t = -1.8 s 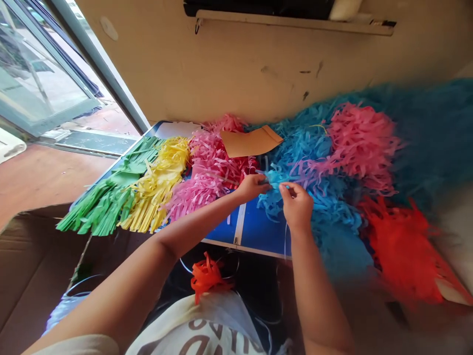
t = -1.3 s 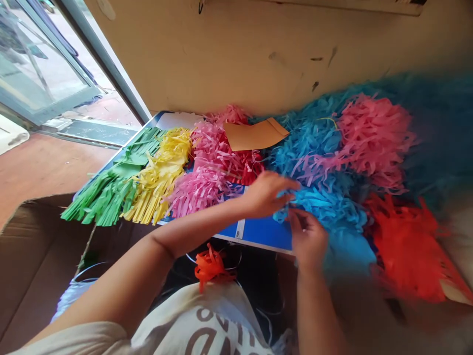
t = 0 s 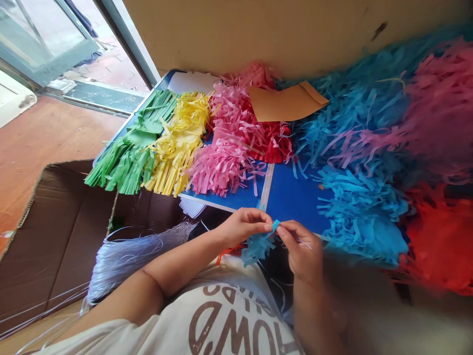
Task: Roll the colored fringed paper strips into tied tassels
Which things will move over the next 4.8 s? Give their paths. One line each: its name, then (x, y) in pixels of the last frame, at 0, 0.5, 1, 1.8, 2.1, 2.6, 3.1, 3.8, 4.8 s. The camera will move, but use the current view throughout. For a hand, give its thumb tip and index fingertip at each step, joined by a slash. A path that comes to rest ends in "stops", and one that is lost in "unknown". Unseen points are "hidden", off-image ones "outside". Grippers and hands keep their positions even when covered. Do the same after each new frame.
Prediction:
blue paper tassel: (259, 245) (260, 246) (252, 245) (251, 243) (252, 245) (244, 259) (245, 238) stops
brown paper envelope: (287, 103) (287, 103) (287, 103) (287, 103) (287, 103) (287, 103) (287, 103) (284, 80) (298, 70)
thin white string: (281, 292) (281, 289) (280, 226) (277, 229) (278, 234) (316, 250) (294, 230) (206, 221) (206, 221)
left hand: (275, 228)/(271, 229) (275, 237)/(270, 231) (273, 229)/(268, 226) (271, 229)/(267, 226) (274, 235)/(270, 234) (259, 247)/(260, 244) (264, 224)/(265, 222) (256, 68)/(260, 59) (255, 134)/(259, 133)
right hand: (277, 228)/(275, 229) (281, 224)/(282, 219) (279, 229)/(279, 210) (276, 233)/(272, 213) (274, 235)/(269, 215) unknown

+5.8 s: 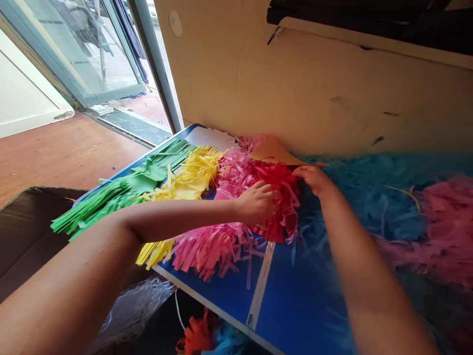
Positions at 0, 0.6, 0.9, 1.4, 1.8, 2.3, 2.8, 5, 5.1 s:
red fringed paper strip: hidden hidden hidden (273, 199) (272, 212) (271, 205) (270, 202) (291, 301) (290, 302)
brown paper envelope: (277, 153) (277, 153) (285, 163) stops
left hand: (277, 211)/(273, 209) (293, 182)/(290, 182) (275, 181)/(278, 180) (261, 184)/(265, 181) (286, 198)/(283, 193) (278, 195)/(275, 190) (276, 183)/(274, 184) (270, 305)/(277, 304) (272, 309)/(277, 307)
right hand: (290, 175)/(292, 178) (291, 173)/(297, 177) (295, 173)/(299, 181) (282, 202)/(281, 203) (270, 211)/(267, 210) (270, 212)/(267, 210) (272, 206)/(277, 192) unknown

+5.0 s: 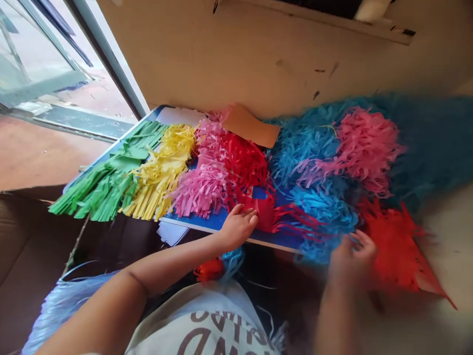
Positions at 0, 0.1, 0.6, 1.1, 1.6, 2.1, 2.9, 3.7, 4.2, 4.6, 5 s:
red fringed paper strip: (265, 214) (265, 216) (258, 210) (257, 209) (261, 209) (264, 207) (257, 199) (254, 214) (252, 214) (252, 213) (253, 210)
left hand: (252, 220)/(257, 219) (253, 222)/(257, 221) (245, 209)/(239, 211) (244, 207)/(240, 209) (250, 206)/(251, 202) (258, 215)/(251, 212) (247, 198)/(247, 199) (240, 218)/(242, 218) (239, 210)/(233, 218) (239, 210)/(232, 214) (248, 215)/(242, 218)

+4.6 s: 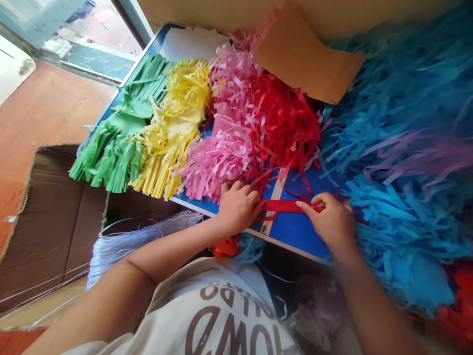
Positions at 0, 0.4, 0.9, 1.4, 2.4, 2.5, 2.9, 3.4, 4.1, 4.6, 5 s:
red fringed paper strip: (280, 205) (284, 205) (283, 205) (283, 205) (285, 205) (286, 203) (284, 201) (277, 204) (281, 204) (282, 200) (286, 293)
left hand: (263, 201)/(253, 202) (275, 212)/(265, 212) (269, 203)/(265, 205) (266, 199)/(258, 199) (276, 205)/(270, 205) (278, 204)/(271, 204) (275, 201)/(271, 201) (272, 202)/(268, 201) (266, 197)/(260, 199) (278, 204)/(273, 204) (281, 258)/(293, 255)
right hand: (300, 200)/(312, 205) (295, 210)/(295, 213) (298, 212)/(295, 211) (305, 206)/(306, 212) (297, 206)/(291, 209) (297, 203)/(294, 208) (295, 201)/(292, 209) (290, 206)/(286, 208) (300, 206)/(303, 212) (288, 204)/(286, 208) (292, 259)/(280, 250)

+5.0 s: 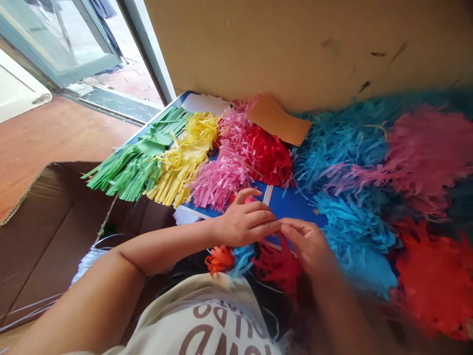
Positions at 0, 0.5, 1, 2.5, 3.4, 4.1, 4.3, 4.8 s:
red fringed paper strip: (276, 254) (255, 273) (260, 249) (252, 252) (257, 255) (260, 248) (262, 247) (262, 273)
thin white string: (272, 289) (272, 289) (272, 289) (306, 200) (271, 287) stops
left hand: (271, 230)/(279, 230) (274, 241)/(277, 241) (277, 233)/(272, 234) (270, 219)/(264, 228) (271, 252)/(271, 254) (270, 261)/(267, 259) (268, 260)/(265, 263) (277, 268)/(277, 268)
right hand: (278, 228)/(270, 229) (278, 239)/(278, 238) (280, 226)/(278, 231) (311, 191)/(309, 191) (277, 252)/(280, 251) (276, 261)/(276, 259) (274, 263)/(275, 256) (286, 268)/(281, 271)

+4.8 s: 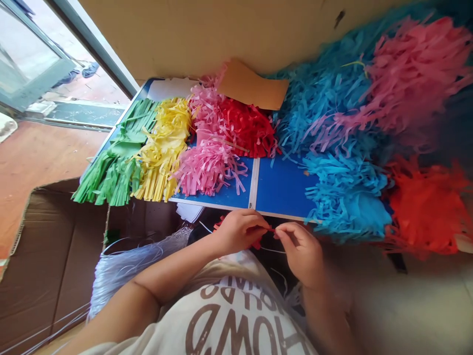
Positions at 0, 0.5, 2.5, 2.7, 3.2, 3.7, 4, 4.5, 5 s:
red fringed paper strip: (257, 239) (267, 242) (268, 248) (265, 244) (261, 249) (267, 256) (270, 262) (279, 248) (236, 235)
thin white string: (273, 250) (280, 251) (303, 262) (285, 227) (277, 225) (280, 242) (295, 246) (291, 247) (345, 273)
left hand: (270, 231)/(271, 231) (280, 233)/(279, 235) (288, 239)/(286, 237) (276, 223)/(271, 222) (278, 231)/(274, 230) (281, 242)/(276, 234) (284, 242)/(281, 237) (284, 249)/(278, 245) (338, 176)/(336, 177)
right hand: (279, 229)/(275, 233) (290, 235)/(286, 236) (337, 256)/(331, 249) (290, 236)/(284, 236) (282, 236)/(277, 236) (284, 240)/(282, 231) (287, 244)/(282, 238) (301, 237)/(295, 236) unknown

